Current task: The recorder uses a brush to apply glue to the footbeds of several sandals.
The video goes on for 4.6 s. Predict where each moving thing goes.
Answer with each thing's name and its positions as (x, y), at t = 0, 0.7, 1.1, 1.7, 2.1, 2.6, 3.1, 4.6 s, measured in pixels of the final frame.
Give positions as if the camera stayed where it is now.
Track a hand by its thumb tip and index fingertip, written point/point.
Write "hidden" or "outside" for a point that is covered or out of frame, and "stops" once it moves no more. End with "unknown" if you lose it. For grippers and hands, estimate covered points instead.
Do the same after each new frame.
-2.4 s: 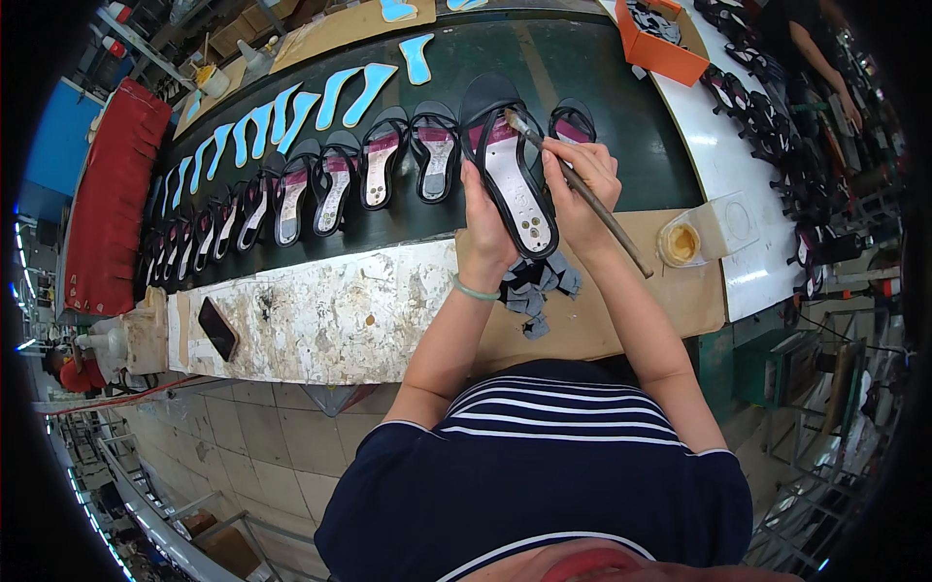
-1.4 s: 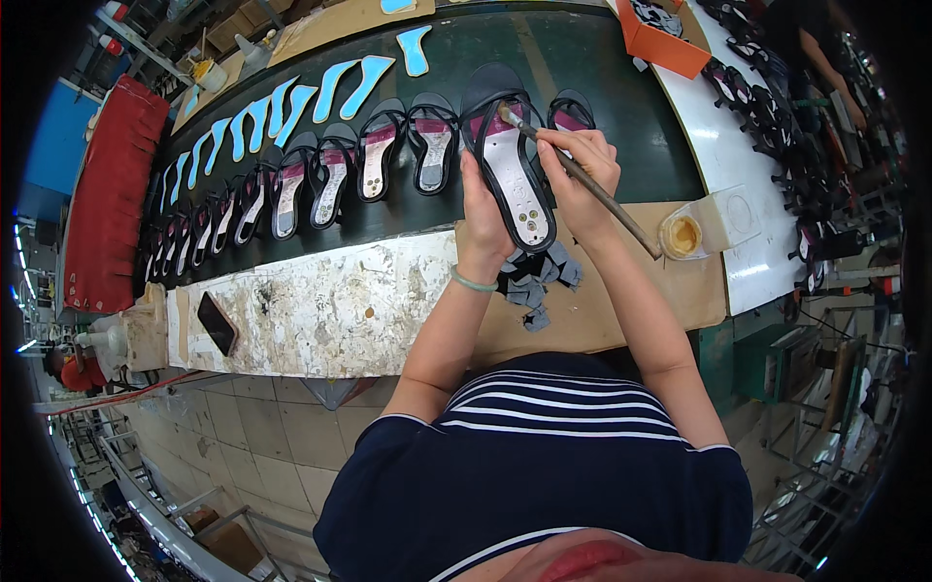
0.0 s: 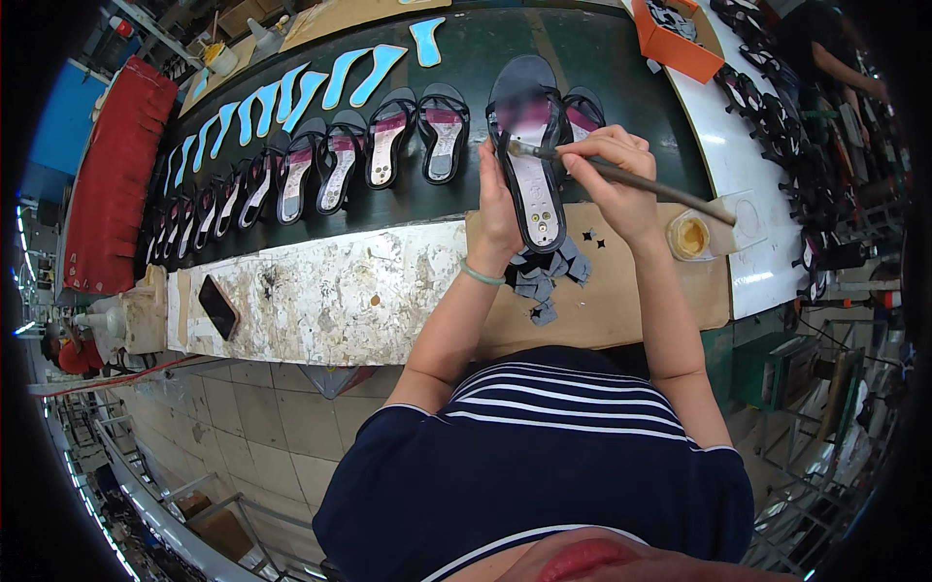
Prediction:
long-handled glue brush: (617, 175) (594, 174) (570, 187) (542, 189) (526, 202) (516, 213) (514, 225) (758, 239)
black strappy sandal with white and magenta footbed: (529, 157) (526, 151) (523, 148) (507, 136) (489, 131) (483, 128) (479, 124) (447, 144)
left hand: (481, 144)/(521, 129) (478, 145)/(524, 125) (474, 150)/(517, 131) (469, 160)/(504, 135) (467, 169)/(481, 142) (476, 175)/(470, 149) (469, 173)/(468, 145) (402, 154)/(426, 122)
right hand: (569, 161)/(567, 154) (565, 143)/(569, 135) (551, 148)/(561, 139) (531, 145)/(543, 144) (517, 157)/(530, 151) (504, 171)/(521, 166) (505, 180)/(516, 180) (736, 225)/(735, 219)

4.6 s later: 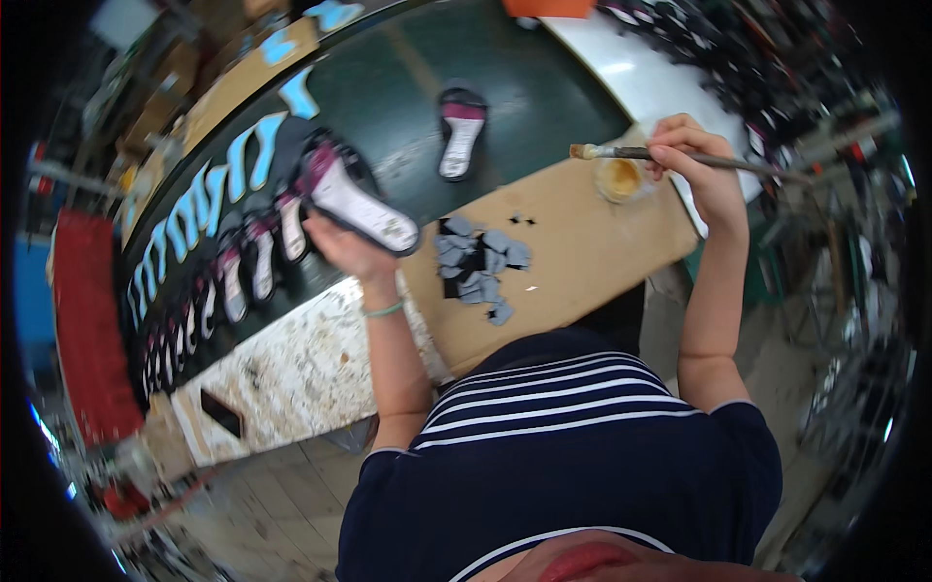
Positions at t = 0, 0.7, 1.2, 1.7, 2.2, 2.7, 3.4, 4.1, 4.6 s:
long-handled glue brush: (684, 157) (712, 174) (681, 196) (657, 152) (489, 170) (473, 141) (476, 134) (464, 130) (475, 161)
black strappy sandal with white and magenta footbed: (344, 192) (177, 327) (229, 312) (272, 254) (370, 196) (380, 197) (379, 201) (382, 201) (368, 202)
left hand: (306, 220)/(317, 180) (169, 365)/(160, 323) (217, 348)/(209, 310) (245, 290)/(260, 245) (305, 234)/(348, 186) (313, 230)/(365, 183) (314, 232)/(363, 184) (310, 232)/(362, 186) (304, 231)/(345, 180)
right hand: (654, 153)/(651, 147) (681, 166)/(677, 162) (689, 182)/(679, 180) (681, 159)/(659, 142) (446, 181)/(434, 170) (417, 163)/(407, 156) (409, 162)/(400, 153) (417, 163)/(408, 157) (428, 189)/(419, 184)

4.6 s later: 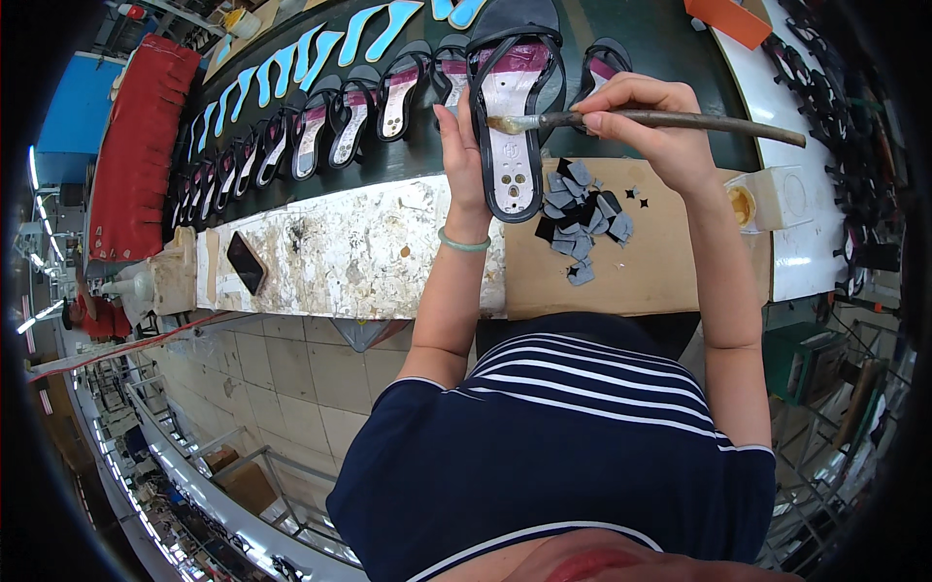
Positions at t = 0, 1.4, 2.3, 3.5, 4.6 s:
long-handled glue brush: (648, 118) (632, 109) (603, 92) (649, 83) (673, 138)
black strappy sandal with white and magenta footbed: (511, 108) (533, 122) (560, 172) (564, 175) (537, 163)
left hand: (433, 106)/(494, 77) (456, 85)/(535, 82) (517, 85)/(577, 114) (504, 102)/(576, 132) (485, 107)/(559, 129)
right hand: (591, 120)/(584, 111) (585, 166)/(569, 162) (595, 163)/(567, 164) (636, 140)/(610, 133) (601, 163)/(593, 159)

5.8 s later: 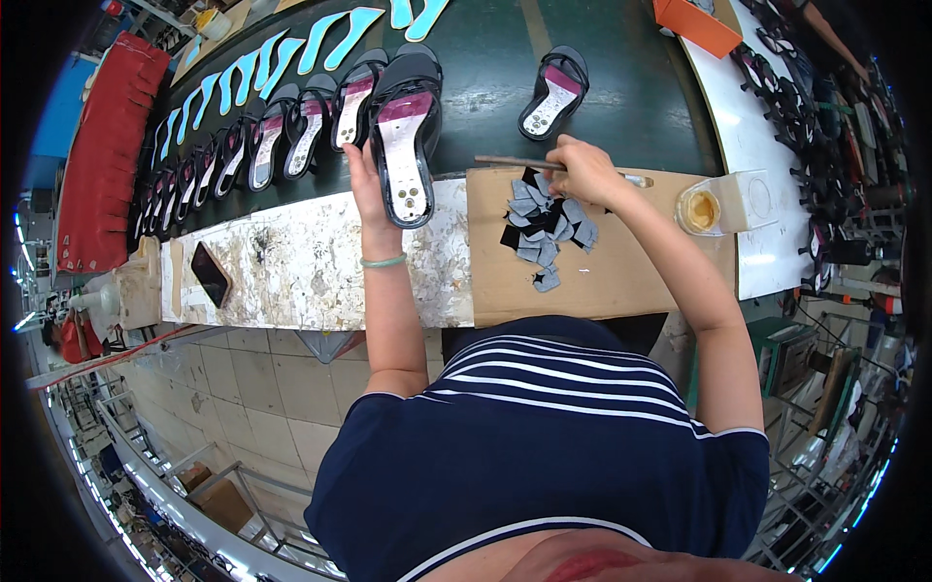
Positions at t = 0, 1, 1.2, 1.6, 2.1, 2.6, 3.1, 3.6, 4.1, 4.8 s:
long-handled glue brush: (565, 167) (505, 149) (503, 155) (505, 201) (643, 164) (787, 233) (743, 236) (763, 251) (724, 234) (606, 170)
black strappy sandal with white and magenta footbed: (405, 138) (497, 131) (491, 127) (476, 129) (463, 103) (450, 95) stops
black strappy sandal with speckled white and magenta footbed: (555, 95) (555, 95) (555, 95) (555, 95) (555, 95) (555, 95) (558, 84) (510, 84) (551, 113) (548, 116)
small black heel pad: hidden (488, 202) (489, 198) (476, 163) (465, 135) (452, 132) (439, 128) stops
small gray pad piece: hidden (488, 199) (489, 195) (553, 198) (613, 202) hidden hidden hidden hidden hidden
left hand: (343, 146)/(390, 120) (422, 117)/(477, 97) (422, 113)/(485, 94) (422, 113)/(476, 90) (447, 78)/(452, 83) (511, 79)/(497, 72) (502, 67)/(552, 87) (433, 67)/(487, 64) (477, 91)/(526, 83) (476, 97)/(544, 87)
right hand: (555, 189)/(555, 174) (505, 193)/(512, 183) (504, 181)/(508, 169) (505, 194)/(500, 182) (619, 200)/(626, 192) (791, 207)/(758, 206) (724, 223)/(719, 217) (760, 245)/(752, 232) (739, 245)/(727, 219) (579, 139)/(582, 119)

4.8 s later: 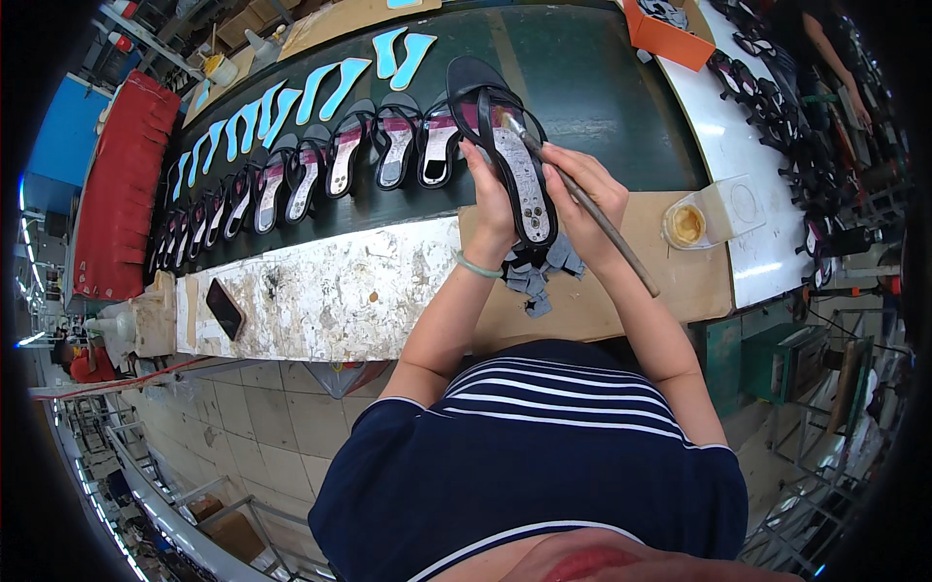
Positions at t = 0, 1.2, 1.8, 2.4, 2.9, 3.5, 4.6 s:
long-handled glue brush: (577, 195) (560, 188) (552, 181) (541, 182) (569, 150) (596, 172) (530, 213)
black strappy sandal with speckled white and magenta footbed: (505, 153) (489, 152) (482, 144) (483, 146) (487, 151) (491, 150) (469, 136)
left hand: (454, 141)/(517, 125) (455, 146)/(502, 122) (452, 147)/(495, 124) (456, 147)/(497, 131) (459, 147)/(504, 125) (453, 149)/(500, 131) (449, 170)/(471, 142)
right hand: (549, 169)/(550, 150) (535, 164)/(538, 146) (527, 163)/(527, 144) (512, 165)/(510, 145) (533, 146)/(526, 129) (560, 157)/(556, 141) (509, 177)/(518, 159)

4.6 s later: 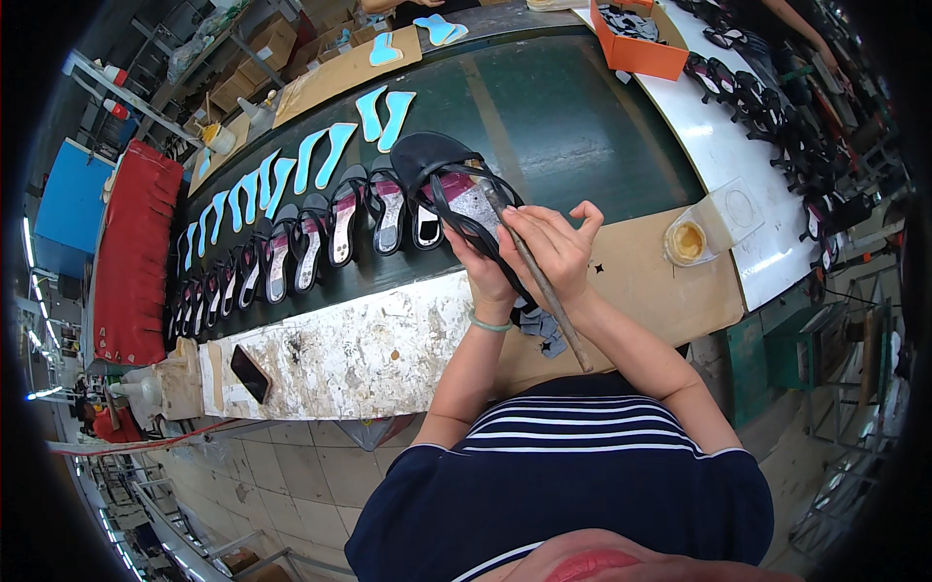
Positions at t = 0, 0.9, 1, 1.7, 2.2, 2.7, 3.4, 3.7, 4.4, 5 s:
long-handled glue brush: (530, 265) (524, 282) (528, 282) (545, 249) (559, 170) (572, 181) (568, 275) (564, 308) (604, 236) (580, 221)
black strappy sandal with speckled white and magenta footbed: (463, 201) (444, 208) (443, 208) (473, 216) (474, 215) (469, 215) (452, 208) (443, 204) (478, 207) (515, 231)
left hand: (450, 230)/(468, 199) (465, 242)/(430, 215) (444, 242)/(429, 209) (430, 231)/(459, 193) (417, 224)/(467, 189) (419, 225)/(466, 194) (404, 215)/(441, 183) (398, 212)/(434, 178) (419, 189)/(469, 167) (491, 167)/(543, 181)
right hand: (506, 232)/(512, 215) (501, 246)/(507, 237) (502, 248)/(508, 238) (521, 238)/(514, 219) (513, 192)/(504, 184) (523, 196)/(517, 192) (532, 265)/(528, 259) (538, 294)/(532, 287) (561, 266)/(557, 259) (553, 267)/(533, 271)

